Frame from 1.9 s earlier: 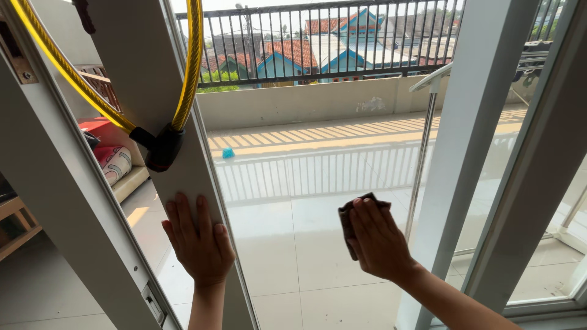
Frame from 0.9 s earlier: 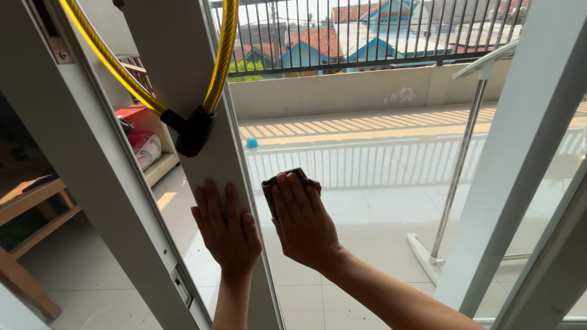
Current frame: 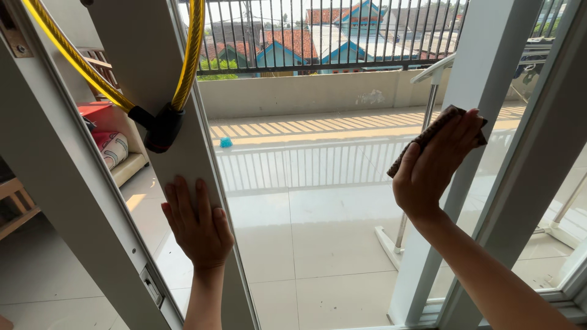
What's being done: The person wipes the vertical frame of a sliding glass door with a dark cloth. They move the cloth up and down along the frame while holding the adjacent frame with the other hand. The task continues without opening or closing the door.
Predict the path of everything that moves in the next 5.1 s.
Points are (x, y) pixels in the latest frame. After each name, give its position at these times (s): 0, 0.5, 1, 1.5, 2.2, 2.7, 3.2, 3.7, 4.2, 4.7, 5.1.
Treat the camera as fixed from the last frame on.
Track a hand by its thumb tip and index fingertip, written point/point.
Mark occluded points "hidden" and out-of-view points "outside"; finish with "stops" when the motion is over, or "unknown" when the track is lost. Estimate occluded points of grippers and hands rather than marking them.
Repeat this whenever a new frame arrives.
dark brown cloth: (438, 140) (248, 201) (408, 229) (389, 155) (295, 237) (443, 184) (264, 129) (221, 246) (200, 250) (225, 163) (239, 248)
left hand: (214, 208)/(199, 181) (213, 209)/(200, 182) (203, 218)/(187, 189) (205, 217)/(189, 187) (207, 218)/(196, 189) (204, 216)/(192, 188) (207, 217)/(196, 187) (193, 282)/(172, 263) (195, 295)/(175, 273) (206, 286)/(189, 260) (208, 285)/(193, 258)
right hand: (416, 144)/(457, 116) (237, 225)/(231, 196) (391, 238)/(403, 212) (367, 161)/(401, 133) (289, 255)/(283, 231) (425, 192)/(455, 164) (251, 139)/(243, 104) (231, 261)/(194, 255) (201, 278)/(175, 259) (208, 182)/(204, 146) (234, 275)/(223, 248)

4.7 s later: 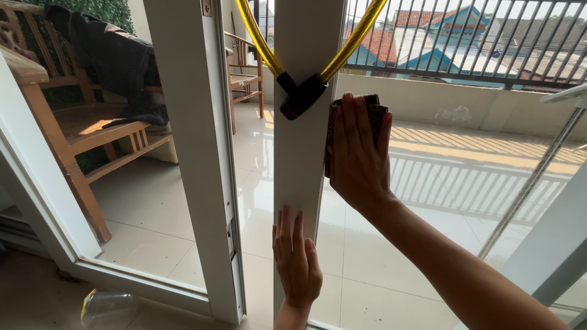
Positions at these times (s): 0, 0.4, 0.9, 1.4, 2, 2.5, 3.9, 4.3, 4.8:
dark brown cloth: (355, 131) (336, 217) (441, 217) outside (365, 128) (539, 121) (455, 116) (478, 94) (471, 94)
left hand: (306, 240)/(298, 212) (307, 240)/(301, 212) (332, 232)/(331, 198) (322, 173)/(308, 143) (314, 164)/(298, 136) (312, 157)/(297, 128) (324, 140)/(312, 108) stops
right hand: (332, 145)/(342, 110) (325, 240)/(322, 212) (422, 228)/(429, 198) (548, 173)/outside (330, 149)/(347, 111) (495, 126)/(536, 87) (450, 106)/(455, 99) (465, 82)/(468, 76) (441, 95)/(458, 77)

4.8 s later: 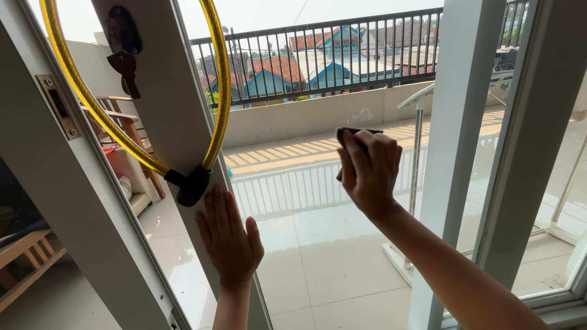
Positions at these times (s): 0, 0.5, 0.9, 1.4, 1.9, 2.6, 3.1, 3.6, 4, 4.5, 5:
dark brown cloth: (356, 148) (337, 166) (308, 161) (280, 146) (261, 195) (377, 167) (340, 196) (344, 181) (331, 183) (295, 209) (271, 193)
left hand: (247, 218)/(226, 193) (247, 216)/(226, 191) (245, 218)/(224, 193) (244, 219)/(225, 192) (242, 219)/(224, 192) (238, 221)/(217, 195) (239, 220)/(217, 194) (239, 220)/(218, 195) (239, 223)/(220, 195) stops
right hand: (334, 154)/(341, 138) (323, 164)/(322, 151) (296, 162)/(291, 153) (266, 159)/(262, 148) (260, 208)/(247, 202) (360, 167)/(354, 166) (338, 187)/(330, 186) (329, 186)/(322, 187) (323, 184)/(316, 184) (289, 206)/(279, 208) (266, 197)/(255, 197)

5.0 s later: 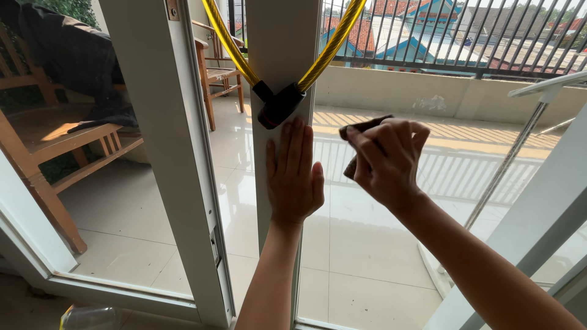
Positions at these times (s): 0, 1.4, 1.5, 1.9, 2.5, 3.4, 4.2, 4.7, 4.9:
dark brown cloth: (363, 140) (337, 152) (323, 148) (459, 150) outside (482, 166) (480, 75) (364, 143) (461, 172)
left hand: (313, 163)/(306, 127) (301, 158)/(289, 127) (303, 155)/(290, 127) (298, 157)/(290, 126) (307, 156)/(293, 123) (292, 156)/(286, 125) (296, 153)/(292, 122) (298, 156)/(292, 126) (292, 156)/(288, 125)
right hand: (355, 143)/(346, 139) (325, 162)/(324, 146) (303, 161)/(305, 141) (441, 149)/(462, 123) (526, 117)/outside (446, 187)/(457, 155) (415, 91)/(464, 47) (327, 169)/(328, 131) (422, 193)/(434, 157)

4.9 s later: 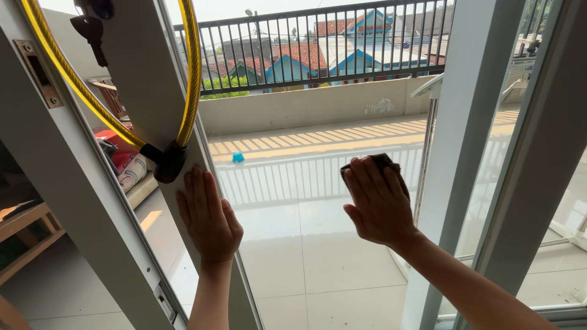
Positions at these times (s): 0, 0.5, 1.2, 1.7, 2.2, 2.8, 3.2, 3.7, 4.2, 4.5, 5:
dark brown cloth: (374, 178) (478, 145) (253, 169) (358, 202) (476, 174) (253, 165) (299, 201) (481, 186) (311, 180) (263, 204) (460, 184)
left hand: (219, 200)/(206, 173) (219, 201)/(205, 174) (219, 202)/(207, 176) (212, 201)/(200, 175) (213, 202)/(204, 174) (218, 201)/(211, 173) (211, 207)/(204, 178) (210, 209)/(200, 181) (211, 206)/(203, 178) (215, 206)/(205, 181) (200, 213)/(189, 185)
right hand: (348, 204)/(350, 170) (434, 146)/(486, 116) (226, 191)/(212, 158) (338, 230)/(325, 204) (436, 185)/(479, 152) (227, 192)/(221, 152) (282, 233)/(267, 203) (451, 200)/(469, 166) (277, 203)/(285, 166) (243, 239)/(226, 208) (432, 192)/(441, 163)

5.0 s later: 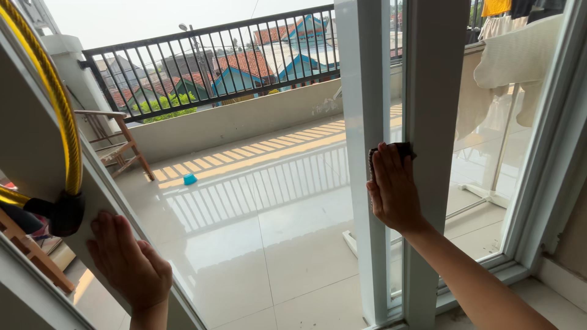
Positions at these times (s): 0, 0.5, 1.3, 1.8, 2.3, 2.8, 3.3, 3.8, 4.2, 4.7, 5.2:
dark brown cloth: (390, 167) (381, 207) (290, 156) (335, 101) (263, 199) (310, 187) (214, 220) (338, 180) (241, 220) (370, 166) (187, 209)
left hand: (138, 244)/(119, 216) (353, 233)/(344, 206) (315, 165)/(306, 140) (357, 125)/(348, 91) (292, 216)/(271, 189) (332, 204)/(327, 180) (246, 227)/(222, 209) (365, 203)/(359, 183) (274, 233)/(263, 214) (394, 189)/(391, 176) (220, 216)/(195, 191)
right hand: (368, 179)/(371, 151) (384, 195)/(375, 173) (429, 155)/(426, 130) (425, 137)/(432, 109) (432, 140)/(436, 114) (436, 138)/(439, 111) (436, 139)/(440, 111) (435, 139)/(439, 111) (437, 138)/(441, 111) (440, 134)/(442, 107) (443, 140)/(445, 114)

